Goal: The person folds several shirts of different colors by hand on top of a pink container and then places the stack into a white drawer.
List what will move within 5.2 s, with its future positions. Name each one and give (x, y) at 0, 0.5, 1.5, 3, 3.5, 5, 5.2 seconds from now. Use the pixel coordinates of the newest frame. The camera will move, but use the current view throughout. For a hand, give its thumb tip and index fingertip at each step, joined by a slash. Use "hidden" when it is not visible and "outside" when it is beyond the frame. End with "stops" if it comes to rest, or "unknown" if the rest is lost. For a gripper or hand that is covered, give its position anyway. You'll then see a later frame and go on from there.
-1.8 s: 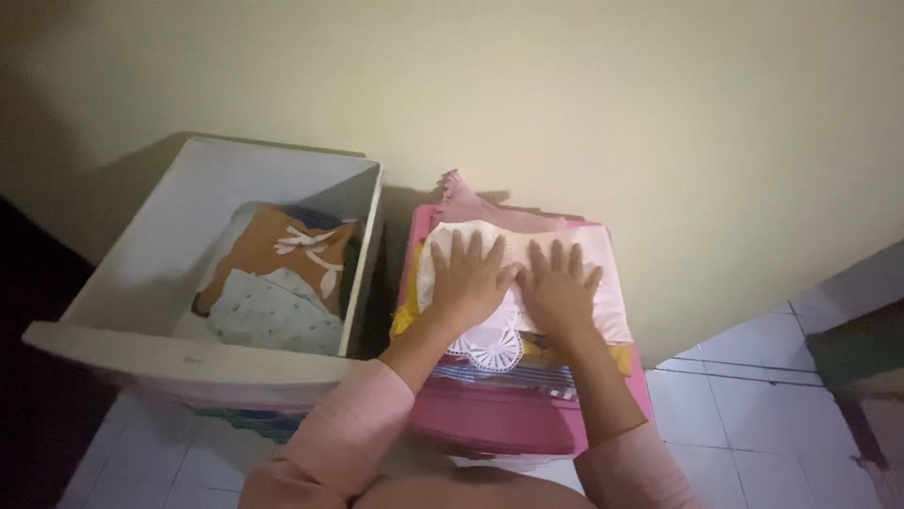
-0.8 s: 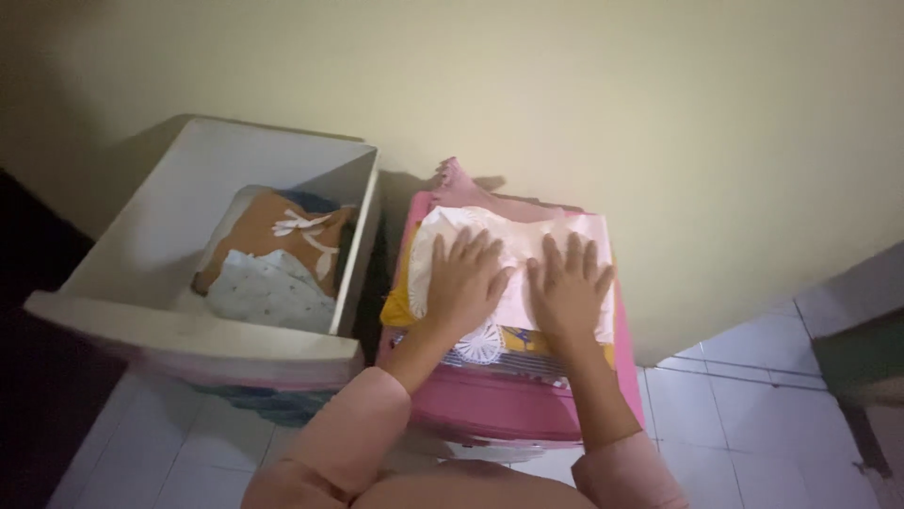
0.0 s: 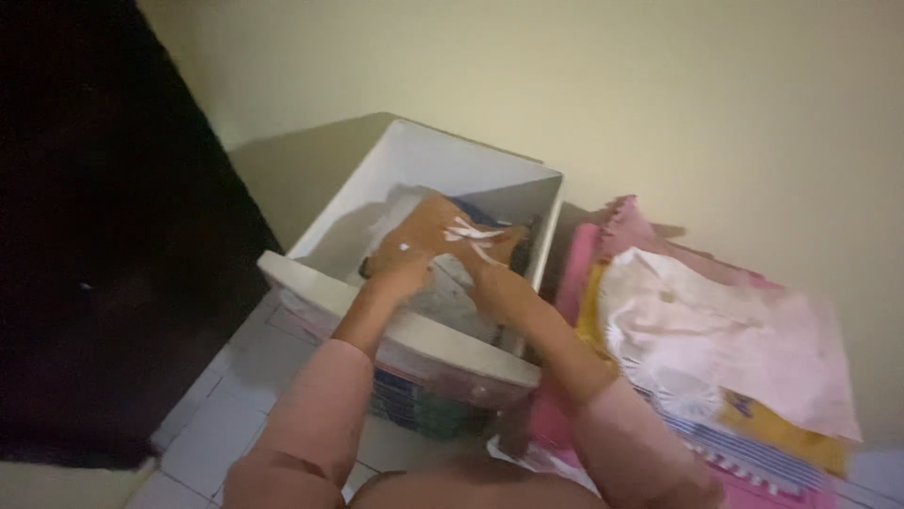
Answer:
pale blue patterned garment: (446, 290) (437, 290) (462, 256) (456, 195) (610, 270) (818, 336) (813, 335)
left hand: (427, 268)/(425, 261) (425, 262)/(423, 246) (431, 234)/(432, 221) (431, 145)/(439, 137) (559, 224)/(560, 207) (747, 329)/(739, 286) (741, 329)/(723, 281)
right hand: (470, 291)/(466, 260) (450, 283)/(446, 253) (486, 229)/(479, 220) (540, 219)/(522, 214) (688, 274)/(730, 220) (753, 323)/(764, 296) (755, 325)/(772, 296)

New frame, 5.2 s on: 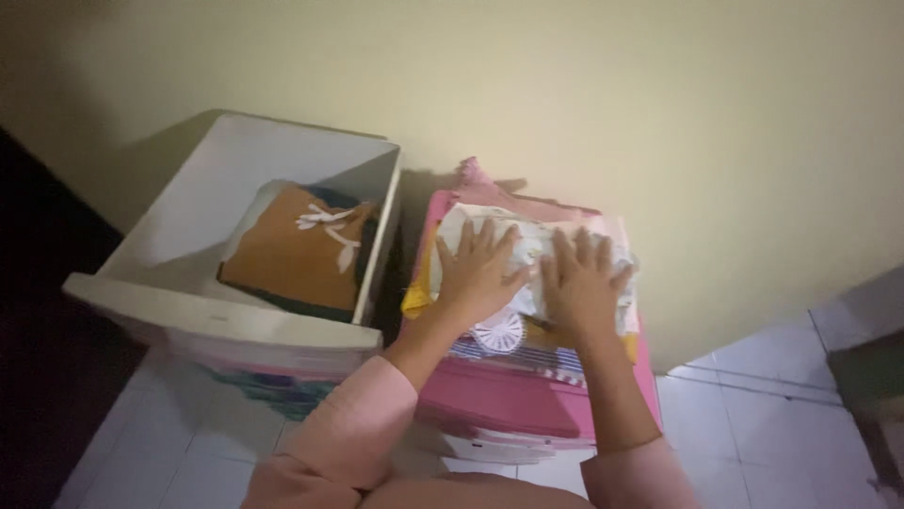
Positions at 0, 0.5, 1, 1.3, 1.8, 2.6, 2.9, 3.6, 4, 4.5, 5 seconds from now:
pale blue patterned garment: (534, 264) (458, 273) (458, 273) (458, 273) (458, 273) (458, 273) (458, 273) hidden hidden hidden hidden
brown shirt with white flower: (299, 247) (299, 247) (318, 257) (278, 245) (221, 184) (323, 213) (360, 219) (546, 252) (539, 273) (546, 276) (541, 269)
left hand: (526, 267)/(510, 223) (307, 212)/(309, 193) (237, 214)/(239, 195) (264, 227)/(244, 182) (165, 166)/(184, 147) (247, 182)/(236, 135) (283, 202)/(282, 183) (509, 155)/(496, 133) (565, 250)/(557, 221) (552, 256)/(536, 221) (518, 243)/(523, 228)
right hand: (544, 260)/(559, 229) (352, 244)/(359, 239) (322, 221)/(345, 192) (269, 187)/(282, 150) (207, 152)/(217, 144) (303, 165)/(281, 153) (354, 149)/(351, 144) (649, 211)/(662, 189) (581, 256)/(592, 227) (585, 261)/(600, 233) (586, 259)/(598, 238)

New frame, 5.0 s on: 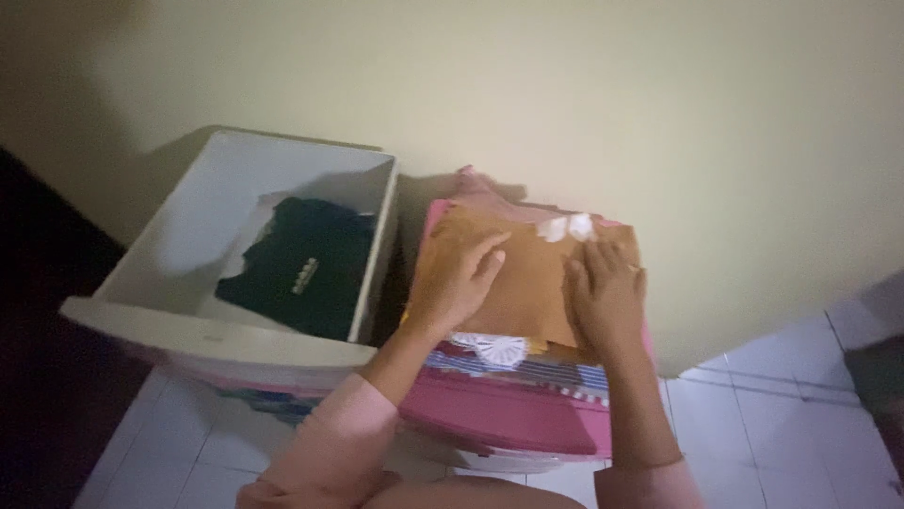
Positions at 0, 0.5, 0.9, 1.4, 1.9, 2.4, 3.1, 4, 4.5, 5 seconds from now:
brown shirt with white flower: (525, 276) (426, 249) stops
dark green shirt with logo: (301, 266) (301, 266) (298, 284) (277, 280) (301, 233) (340, 231) (540, 180) (537, 267) (539, 263) (552, 274)
left hand: (497, 251)/(501, 234) (298, 223)/(304, 212) (271, 230)/(277, 217) (268, 235)/(252, 204) (214, 183)/(220, 156) (261, 181)/(251, 161) (481, 202)/(466, 130) (556, 256)/(537, 213) (532, 254)/(523, 214) (338, 200)/(355, 187)
right hand: (572, 263)/(584, 239) (336, 247)/(337, 231) (341, 251)/(345, 241) (245, 212)/(260, 170) (265, 209)/(277, 171) (287, 198)/(303, 177) (607, 153)/(597, 153) (567, 255)/(582, 220) (559, 252)/(576, 216) (368, 269)/(374, 222)

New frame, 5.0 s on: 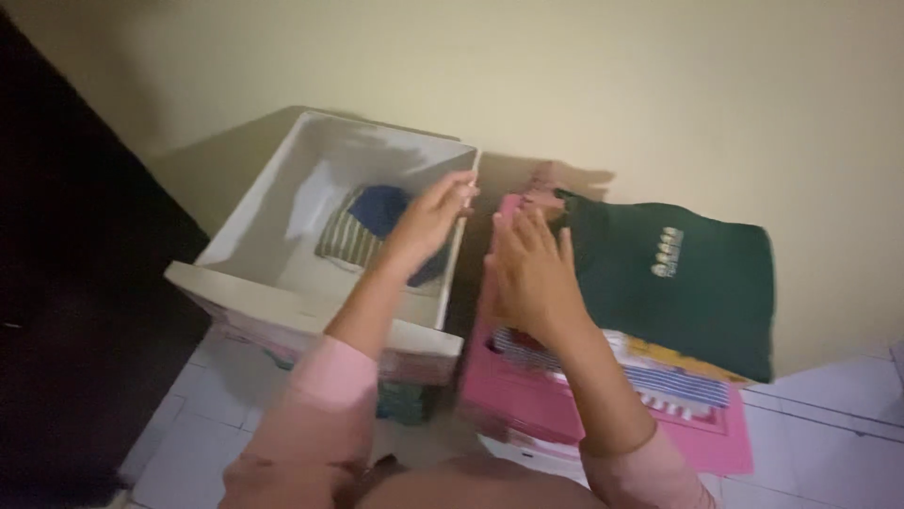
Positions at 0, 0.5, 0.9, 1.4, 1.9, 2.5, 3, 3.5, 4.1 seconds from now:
blue garment: (384, 212) (372, 215) (371, 220) (373, 218) (306, 189) (360, 169) (392, 194) (382, 197) (392, 189)
left hand: (462, 192)/(473, 180) (344, 197)/(348, 192) (344, 204)/(346, 200) (357, 179)/(360, 176) (282, 130)/(284, 118) (351, 175)/(355, 154) (345, 193)/(358, 186) (335, 166)/(345, 150) (386, 136)/(387, 106)
right hand: (493, 262)/(503, 216) (370, 227)/(376, 197) (378, 234)/(386, 206) (380, 206)/(385, 186) (357, 179)/(363, 162) (398, 143)/(393, 147) (409, 150)/(409, 146) (418, 168)/(420, 164) (406, 164)/(420, 108)

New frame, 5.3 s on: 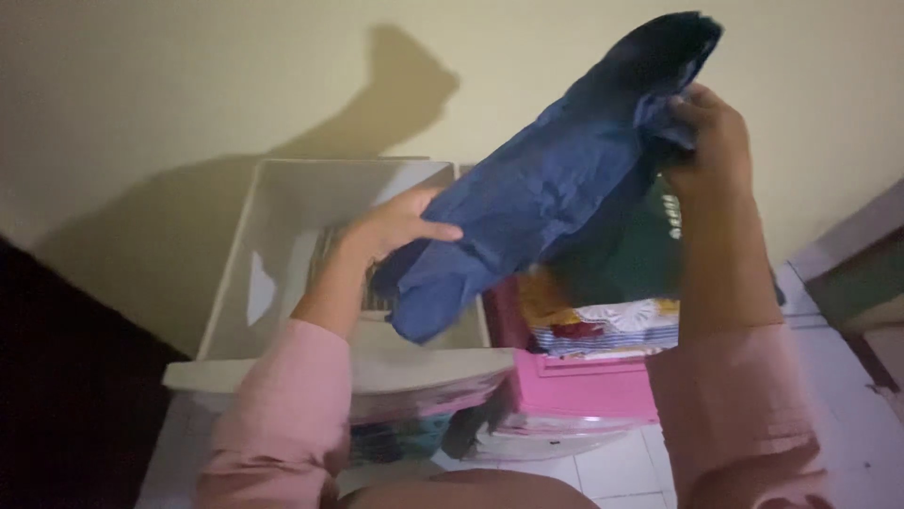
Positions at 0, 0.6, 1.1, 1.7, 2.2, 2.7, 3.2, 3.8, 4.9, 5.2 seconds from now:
blue garment: (544, 184) (637, 235) (708, 208) (642, 200) (684, 130) (644, 183) (666, 216) (678, 204) (664, 208) (659, 208)
left hand: (458, 237)/(474, 207) (715, 288)/(699, 215) (691, 177)/(666, 160) (644, 138)/(640, 110) (639, 94)/(624, 72) (595, 148)/(583, 112) (636, 183)/(633, 150) (673, 152)/(665, 83) (666, 222)/(652, 200) (647, 245)/(641, 229)
right hand: (680, 98)/(670, 75) (806, 181)/(754, 192) (798, 141)/(814, 94) (688, 182)/(696, 147) (761, 100)/(779, 51) (759, 164)/(753, 138) (705, 200)/(729, 123) (706, 160)/(686, 144) (739, 181)/(733, 175) (733, 193)/(731, 164)

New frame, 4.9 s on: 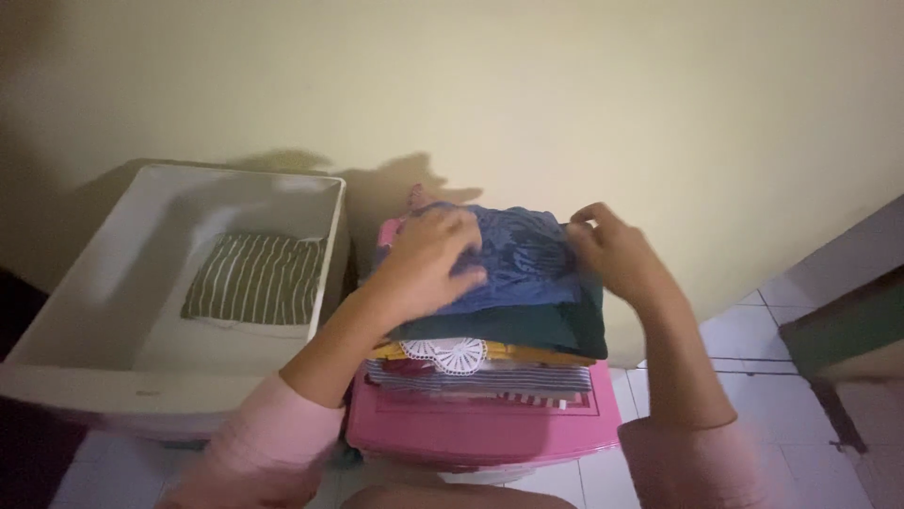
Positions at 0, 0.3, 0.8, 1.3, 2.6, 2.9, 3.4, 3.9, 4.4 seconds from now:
blue garment: (494, 257) (489, 256) (484, 260) (491, 274) (464, 295) stops
olive green striped garment: (254, 280) (254, 280) (254, 280) (254, 280) (254, 280) (254, 280) (262, 297) (241, 233) (288, 214)
left hand: (478, 275)/(467, 250) (463, 297)/(457, 280) (502, 238)/(485, 196) (496, 277)/(466, 233) (236, 237)/(233, 231) (200, 267)/(197, 264) (224, 274)/(224, 269) (243, 244)/(265, 226) (258, 231)/(264, 208)
right hand: (575, 233)/(577, 225) (564, 246)/(570, 215) (518, 240)/(532, 200) (517, 271)/(536, 234) (318, 291)/(325, 248) (230, 264)/(241, 240) (242, 252)/(251, 237) (261, 203)/(280, 205) (298, 180)/(302, 171)

